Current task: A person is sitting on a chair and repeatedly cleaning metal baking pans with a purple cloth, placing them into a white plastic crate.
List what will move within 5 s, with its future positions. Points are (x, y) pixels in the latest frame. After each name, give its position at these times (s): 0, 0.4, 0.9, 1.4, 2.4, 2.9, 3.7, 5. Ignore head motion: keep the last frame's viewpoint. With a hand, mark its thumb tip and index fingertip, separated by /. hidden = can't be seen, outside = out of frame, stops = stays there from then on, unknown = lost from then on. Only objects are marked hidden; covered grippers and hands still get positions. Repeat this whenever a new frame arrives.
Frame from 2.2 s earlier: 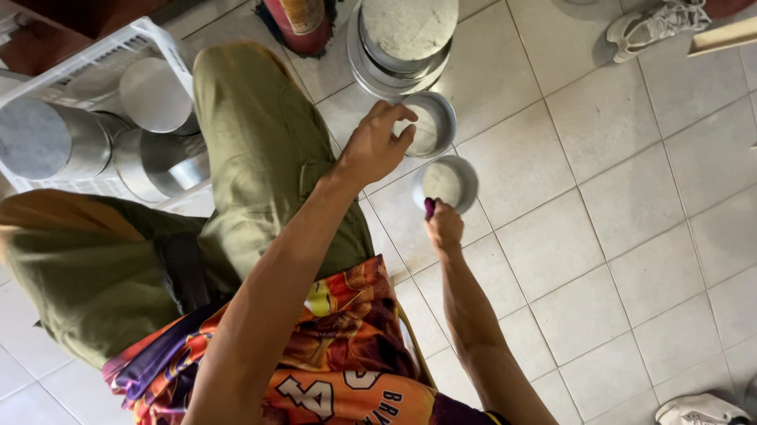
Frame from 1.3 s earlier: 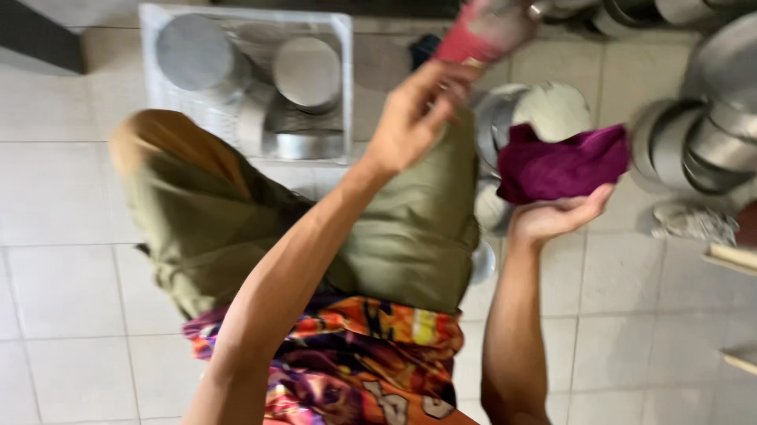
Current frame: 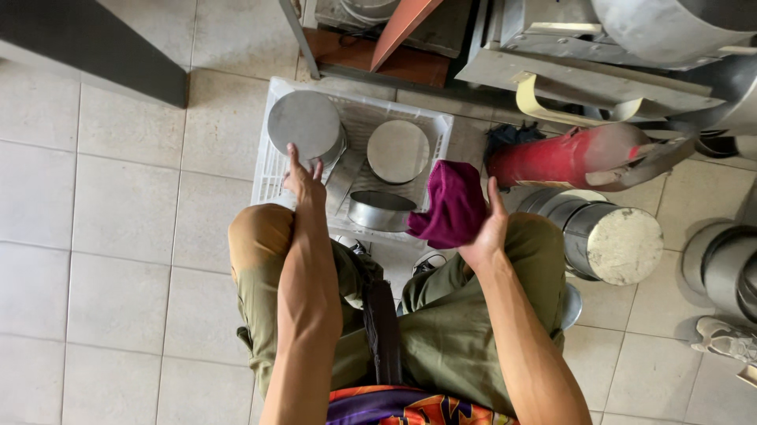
purple cloth: (451, 205) (467, 206) (493, 221) (429, 290) (354, 335) (351, 326) (392, 331) (472, 273)
deep round aluminium baking pan: (305, 128) (302, 134) (391, 181) (408, 243) (387, 214) (422, 235) (405, 264) (423, 279)
left hand: (290, 140)/(288, 172) (297, 139)/(284, 174) (303, 174)/(352, 161) (356, 247)/(375, 240) (322, 239)/(343, 224) (344, 243)/(357, 227) (349, 283)/(375, 287) (435, 301)/(417, 287)
right hand: (493, 179)/(463, 177) (506, 179)/(480, 177) (542, 201)/(523, 193) (417, 309)/(425, 275) (335, 354)/(329, 340) (319, 345)/(313, 330) (364, 343)/(357, 327) (486, 263)/(498, 214)

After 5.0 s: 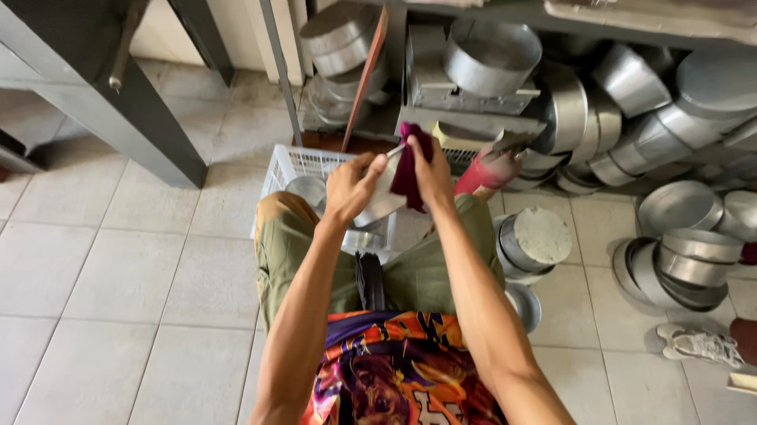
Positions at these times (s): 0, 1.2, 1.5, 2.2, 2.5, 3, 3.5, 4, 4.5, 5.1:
purple cloth: (410, 165) (411, 165) (386, 172) (409, 176) (379, 176) (372, 166) (419, 161) (446, 149) (390, 166) (446, 148)
deep round aluminium baking pan: (386, 189) (379, 188) (385, 190) (376, 195) (377, 194) (378, 187) (380, 192) (387, 177) (370, 195) (367, 182)
left hand: (387, 160)/(380, 178) (360, 135)/(360, 178) (361, 155)/(365, 187) (327, 157)/(349, 191) (333, 153)/(368, 188) (353, 150)/(357, 178) (339, 151)/(348, 175) (354, 147)/(346, 182) (347, 160)/(345, 200) (317, 156)/(326, 187)
right hand: (410, 135)/(418, 134) (403, 150)/(432, 111) (367, 177)/(377, 144) (409, 164)/(415, 140) (368, 175)/(380, 144) (362, 173)/(367, 139) (402, 152)/(410, 134) (463, 120)/(448, 135) (398, 152)/(389, 130) (476, 135)/(452, 131)

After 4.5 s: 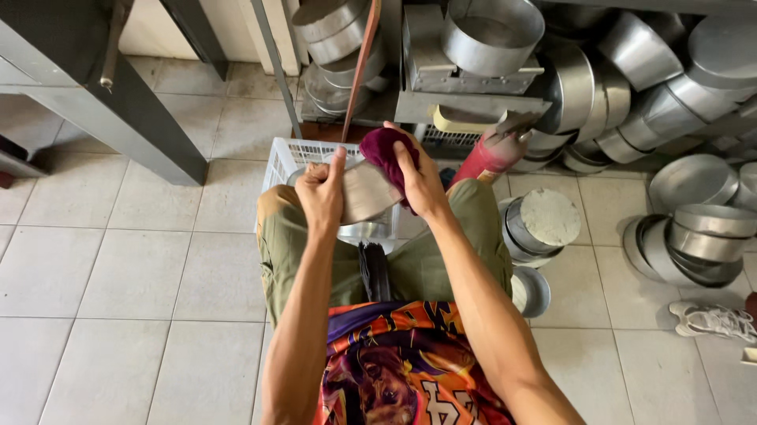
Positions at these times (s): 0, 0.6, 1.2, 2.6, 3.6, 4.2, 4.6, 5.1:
purple cloth: (388, 158) (445, 137) (404, 158) (379, 167) (388, 166) (443, 149) (443, 158) (417, 169)
deep round aluminium baking pan: (369, 189) (366, 176) (377, 180) (377, 184) (384, 180) (382, 171) (377, 154) (372, 176)
left hand: (344, 153)/(343, 194) (313, 150)/(323, 182) (348, 144)/(347, 172) (338, 144)/(339, 181) (353, 162)/(356, 171) (335, 182)/(338, 135) (345, 170)/(318, 144) (344, 183)/(329, 151)
right hand: (396, 143)/(385, 120) (477, 122)/(452, 119) (408, 135)/(412, 132) (373, 177)/(371, 144) (360, 195)/(362, 160) (455, 150)/(440, 148) (458, 147)/(446, 141) (427, 161)/(415, 144)

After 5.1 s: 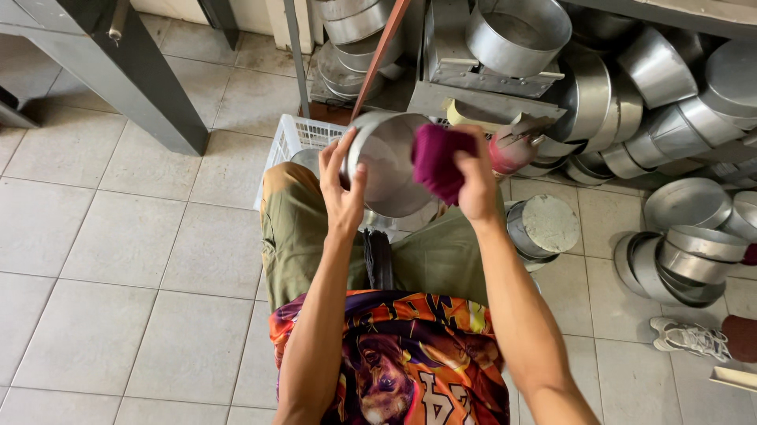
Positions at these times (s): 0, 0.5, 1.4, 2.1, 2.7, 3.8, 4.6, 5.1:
purple cloth: (440, 161) (427, 170) (407, 185) (412, 190) (415, 194) (409, 215) (401, 184) (384, 209)
deep round aluminium baking pan: (393, 163) (412, 143) (428, 137) (420, 148) (425, 142) (423, 148) (417, 138) (410, 158)
left hand: (363, 166)/(351, 132) (410, 171)/(396, 127) (410, 162)/(366, 94) (416, 185)/(370, 129) (415, 164)/(376, 115) (409, 180)/(374, 141) (388, 152)/(350, 107) (386, 166)/(367, 122)
right hand: (452, 154)/(441, 135) (383, 182)/(371, 174) (401, 200)/(400, 177) (404, 203)/(403, 180) (380, 208)/(392, 175) (392, 202)/(377, 179) (402, 202)/(401, 182) (387, 208)/(372, 190)

